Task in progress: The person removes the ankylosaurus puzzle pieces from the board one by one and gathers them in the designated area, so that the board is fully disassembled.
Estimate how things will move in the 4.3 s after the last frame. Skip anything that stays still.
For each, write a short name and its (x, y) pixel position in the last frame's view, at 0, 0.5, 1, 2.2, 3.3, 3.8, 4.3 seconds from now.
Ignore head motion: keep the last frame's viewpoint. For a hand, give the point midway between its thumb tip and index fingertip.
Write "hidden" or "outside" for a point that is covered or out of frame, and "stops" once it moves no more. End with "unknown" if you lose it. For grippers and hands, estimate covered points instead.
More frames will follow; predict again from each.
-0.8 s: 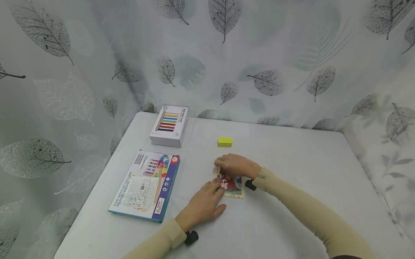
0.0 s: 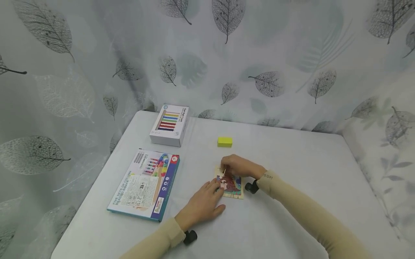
purple and red corner puzzle piece: (223, 172) (234, 164) (258, 168) (261, 172) hidden hidden hidden
right hand: (227, 171) (235, 164) (260, 166) (265, 169) (227, 175) stops

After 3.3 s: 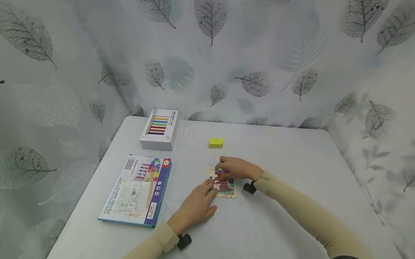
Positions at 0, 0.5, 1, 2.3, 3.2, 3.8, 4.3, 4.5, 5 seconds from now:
lilac and red edge puzzle piece: hidden hidden hidden (221, 173) (222, 171) (232, 168) (262, 169) stops
right hand: (220, 176) (219, 178) (219, 177) (219, 177) (221, 173) (234, 168) (263, 169) stops

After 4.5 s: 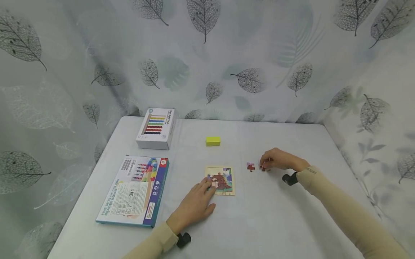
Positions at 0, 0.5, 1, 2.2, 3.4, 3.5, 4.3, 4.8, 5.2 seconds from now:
right hand: (264, 167) (262, 165) (261, 165) (226, 174) stops

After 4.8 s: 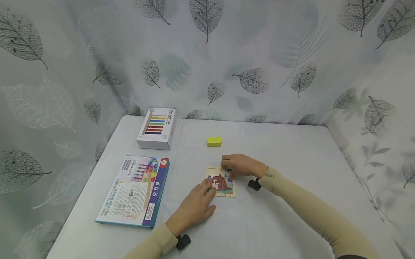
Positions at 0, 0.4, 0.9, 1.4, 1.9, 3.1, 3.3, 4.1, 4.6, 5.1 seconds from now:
white, purple and green corner puzzle piece: (228, 172) (228, 172) (228, 172) (229, 171) (235, 171) (280, 171) stops
right hand: (227, 175) (228, 175) (227, 174) (228, 173) (237, 170) (279, 169) (278, 169) (276, 169) (277, 166) (254, 161)

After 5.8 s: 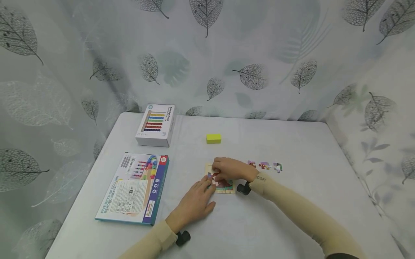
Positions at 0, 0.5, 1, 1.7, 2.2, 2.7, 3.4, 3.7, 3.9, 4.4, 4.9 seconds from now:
blue and brown edge puzzle piece: (211, 176) (211, 176) (211, 176) (211, 176) (211, 176) (212, 174) (248, 175) (252, 180) stops
right hand: (216, 177) (215, 178) (215, 178) (215, 178) (215, 177) (216, 175) (250, 174) (255, 178) (255, 176) (256, 175) (249, 171)

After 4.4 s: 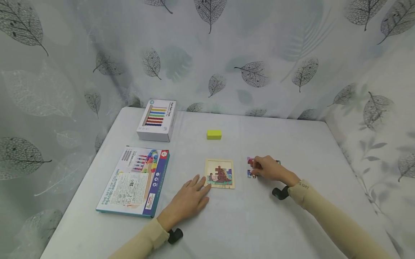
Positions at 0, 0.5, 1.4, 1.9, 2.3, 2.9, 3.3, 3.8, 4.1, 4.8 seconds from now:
dark red-brown puzzle piece: (219, 171) (219, 171) (219, 171) (219, 171) (219, 171) (220, 170) (221, 169) (237, 165) (249, 167) (265, 173)
right hand: (255, 171) (248, 167) (221, 174) (221, 173) (221, 173) (220, 171) (222, 168) (238, 162) (250, 163) (268, 168)

